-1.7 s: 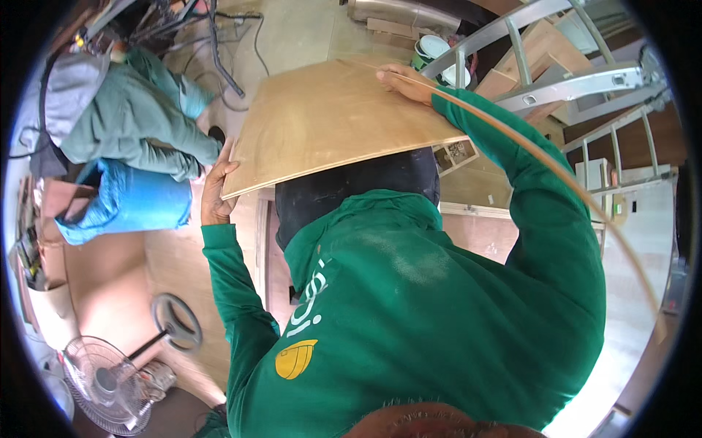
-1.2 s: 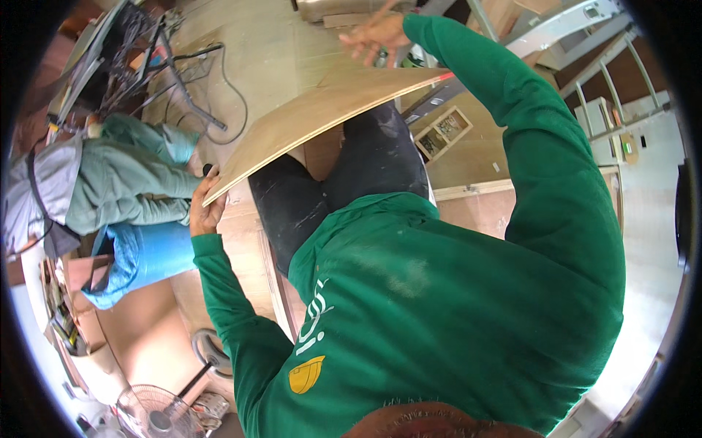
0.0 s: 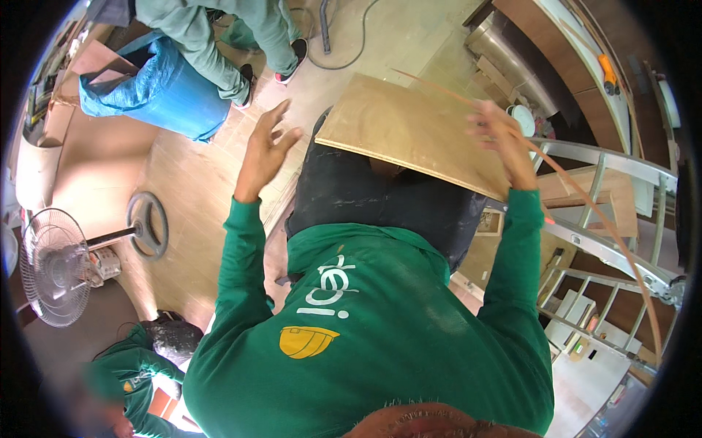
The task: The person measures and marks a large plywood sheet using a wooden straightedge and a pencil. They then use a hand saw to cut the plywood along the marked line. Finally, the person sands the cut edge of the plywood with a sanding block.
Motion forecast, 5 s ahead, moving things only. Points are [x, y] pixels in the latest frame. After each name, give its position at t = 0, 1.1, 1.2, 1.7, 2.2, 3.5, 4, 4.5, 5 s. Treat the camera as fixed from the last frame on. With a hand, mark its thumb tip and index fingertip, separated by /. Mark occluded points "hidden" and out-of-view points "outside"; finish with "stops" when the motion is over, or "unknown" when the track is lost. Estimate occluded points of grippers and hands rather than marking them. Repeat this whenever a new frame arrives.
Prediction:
plywood sheet: [411, 129] [411, 129] [411, 129] [441, 142] [427, 133] [466, 107] [452, 69] [446, 68] [468, 82]
long thin wooden strip: [543, 157] [490, 252] [458, 278] [407, 235] [403, 221] [490, 186] [521, 115] [515, 71] [544, 161]
left hand: [301, 134]/[287, 99] [406, 166]/[412, 134] [401, 170]/[409, 147] [368, 91]/[364, 95] [359, 98]/[352, 103] [377, 83]/[380, 94] [374, 58]/[373, 60] [377, 41]/[377, 44] [389, 58]/[390, 66]
right hand: [490, 105]/[474, 107] [376, 194]/[402, 138] [376, 178]/[403, 140] [390, 163]/[399, 152] [413, 192]/[422, 169] [574, 119]/[567, 119] [547, 71]/[543, 78] [609, 53]/[608, 64] [580, 10]/[577, 9]

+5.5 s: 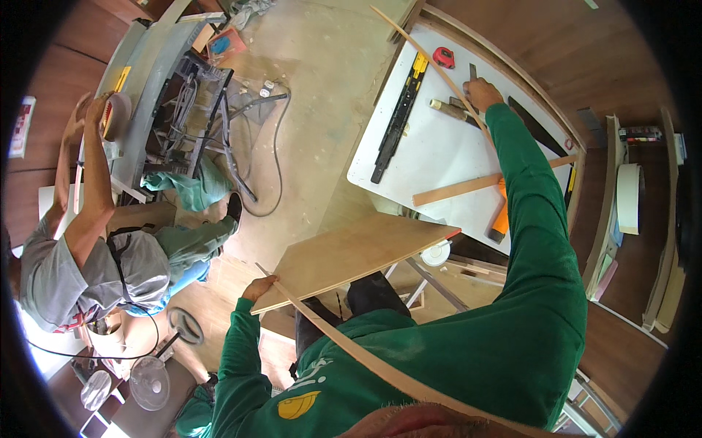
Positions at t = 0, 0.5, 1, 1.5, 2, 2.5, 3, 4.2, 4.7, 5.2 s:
plywood sheet: [349, 252] [347, 253] [345, 265] [282, 310] [247, 337] [235, 338] [241, 334] [254, 344] [245, 343] [245, 342]
long thin wooden strip: [356, 350] [403, 301] [368, 287] [315, 331] [308, 364] [275, 313] [261, 330] [279, 352] [285, 355] [297, 352]
left hand: [276, 276]/[280, 281] [287, 275]/[287, 279] [298, 283]/[301, 284] [249, 332]/[255, 333] [223, 374]/[230, 374] [227, 371]/[229, 370] [252, 357]/[255, 354] [240, 351]/[241, 340] [212, 365]/[218, 365] [205, 369]/[213, 368]
right hand: [469, 97]/[469, 93] [482, 50]/[482, 44] [479, 156]/[477, 159] [346, 266]/[353, 254] [301, 291]/[307, 282] [278, 381]/[281, 375] [256, 376]/[249, 357] [287, 342]/[282, 340] [298, 338]/[279, 339] [311, 333]/[294, 335]

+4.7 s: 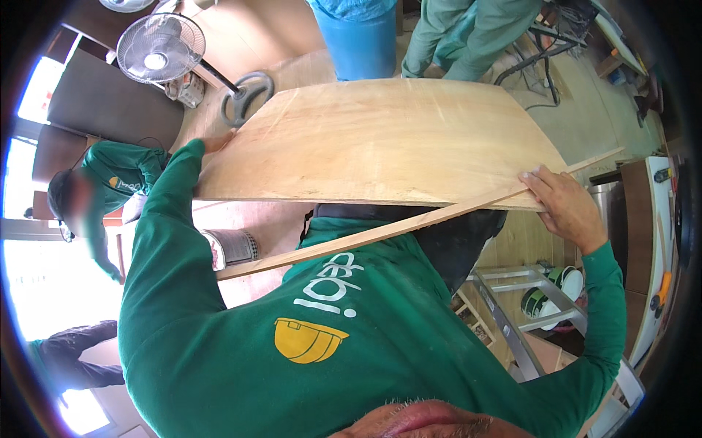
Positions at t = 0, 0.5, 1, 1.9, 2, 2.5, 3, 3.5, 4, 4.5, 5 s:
plywood sheet: [378, 140] [397, 135] [405, 159] [391, 139] [392, 140] [403, 140] [380, 147] [388, 149] [379, 144] [390, 145] [389, 150]
long thin wooden strip: [439, 216] [446, 236] [478, 234] [462, 200] [476, 194] [475, 189] [453, 209] [431, 201] [428, 192] [420, 207] [435, 200]
black pencil with yellow end: hidden hidden [543, 236] [557, 192] hidden hidden hidden [496, 218] [473, 204] [472, 210] [475, 205]
left hand: [239, 127]/[234, 143] [231, 113]/[234, 130] [231, 142]/[231, 145] [232, 146]/[235, 152] [234, 140]/[237, 147] [240, 139]/[244, 143] [238, 145]/[227, 134] [212, 142]/[220, 136] [198, 144]/[215, 140] [232, 130]/[228, 124] [222, 156]/[220, 152]
right hand: [544, 208]/[526, 178] [538, 229]/[530, 201] [495, 241]/[497, 230] [484, 203]/[495, 198] [502, 199]/[510, 195] [548, 217]/[558, 213] [532, 225]/[539, 218] [425, 208]/[438, 203] [417, 200]/[416, 187] [426, 201]/[417, 192] [427, 200]/[424, 197]

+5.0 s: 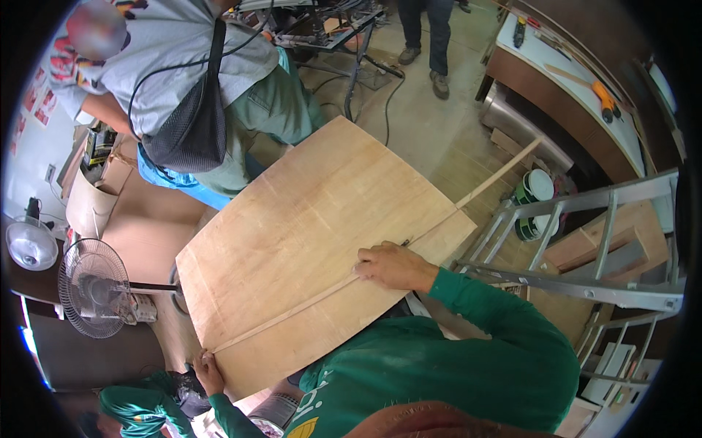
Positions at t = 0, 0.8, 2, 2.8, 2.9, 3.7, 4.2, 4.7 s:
plywood sheet: [318, 252] [279, 299] [285, 309] [283, 309] [293, 289] [272, 330] [262, 332] [257, 335]
long thin wooden strip: [378, 263] [316, 309] [341, 340] [334, 340] [348, 320] [303, 358] [295, 353] [291, 357]
left hand: [208, 355]/[204, 351] [314, 331]/[298, 316] [326, 362]/[320, 352] [323, 366]/[312, 356] [309, 369]/[290, 361] [242, 401]/[232, 396] [234, 399]/[231, 392] [232, 398]/[228, 391]
right hand: [368, 276]/[365, 275] [392, 266]/[383, 263] [423, 289]/[414, 281] [422, 283]/[415, 276] [423, 282]/[415, 275] [422, 273]/[417, 267] [421, 270]/[418, 263] [411, 276]/[400, 272]

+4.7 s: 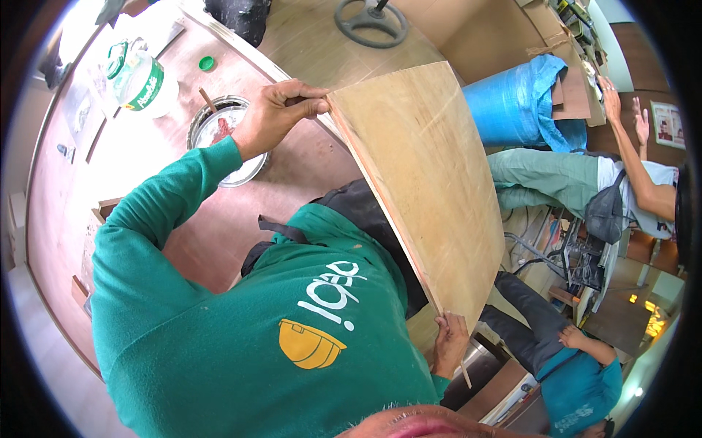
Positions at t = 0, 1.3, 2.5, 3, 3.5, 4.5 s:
plywood sheet: [428, 181] [421, 177] [434, 194] [435, 189] [440, 183] [464, 266]
long thin wooden strip: [393, 214] [392, 206] [406, 268] [414, 262] [422, 215] [443, 303]
left hand: [323, 105]/[327, 95] [327, 104]/[339, 93] [384, 267]/[404, 263] [401, 266]/[402, 258] [422, 261]/[422, 255] [438, 203]/[454, 212]
right hand: [443, 321]/[447, 312] [444, 318]/[446, 314] [432, 315]/[437, 309] [430, 312]/[443, 302] [441, 304]/[452, 296] [460, 333]/[464, 333]

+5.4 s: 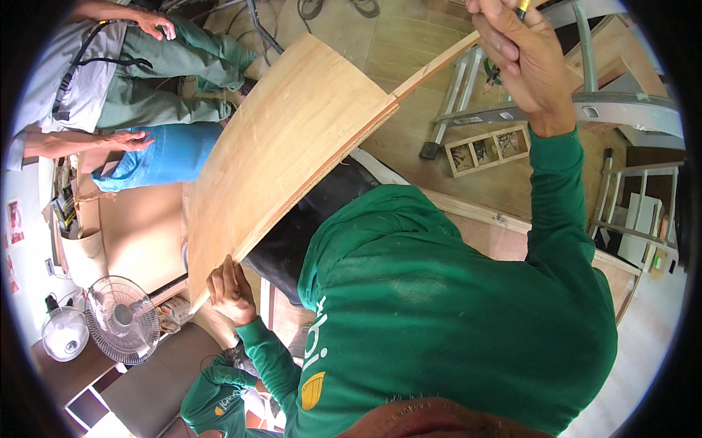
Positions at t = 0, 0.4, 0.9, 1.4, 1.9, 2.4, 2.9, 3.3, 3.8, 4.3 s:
black pencil with yellow end: [511, 27] [440, 37] [434, 45] [415, 43] [410, 45] [405, 44] [404, 43] [408, 41] [406, 41] [412, 45]
right hand: outside outside/[397, 50] [406, 70]/[404, 68] [397, 71]/[407, 84] [394, 74]/[406, 84] [395, 75]/[407, 83] [397, 75]/[408, 85] [396, 70]/[406, 81] [396, 69]/[403, 78] [403, 74]/[413, 83]

